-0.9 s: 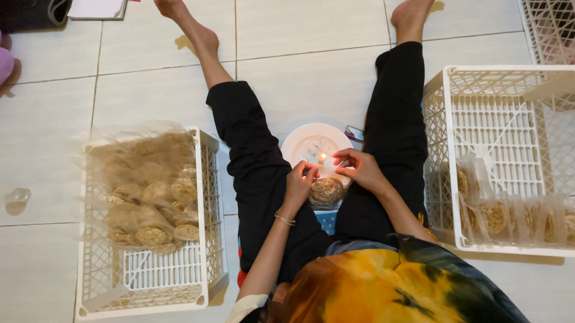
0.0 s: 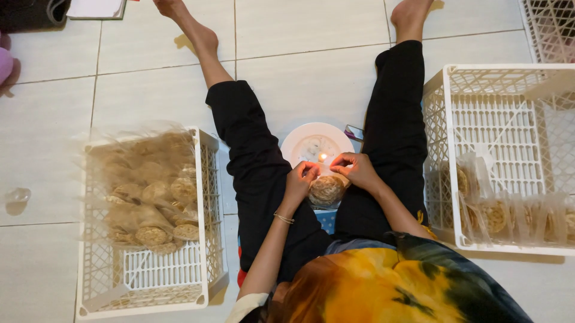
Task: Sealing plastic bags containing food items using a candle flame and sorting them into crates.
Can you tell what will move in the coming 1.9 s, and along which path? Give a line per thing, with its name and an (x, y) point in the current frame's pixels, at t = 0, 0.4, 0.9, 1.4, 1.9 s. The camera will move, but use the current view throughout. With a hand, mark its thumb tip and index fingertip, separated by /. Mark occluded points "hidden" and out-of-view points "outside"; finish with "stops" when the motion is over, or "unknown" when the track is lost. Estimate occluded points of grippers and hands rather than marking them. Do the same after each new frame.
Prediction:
left hand: (317, 167)/(318, 171) (307, 163)/(310, 166) stops

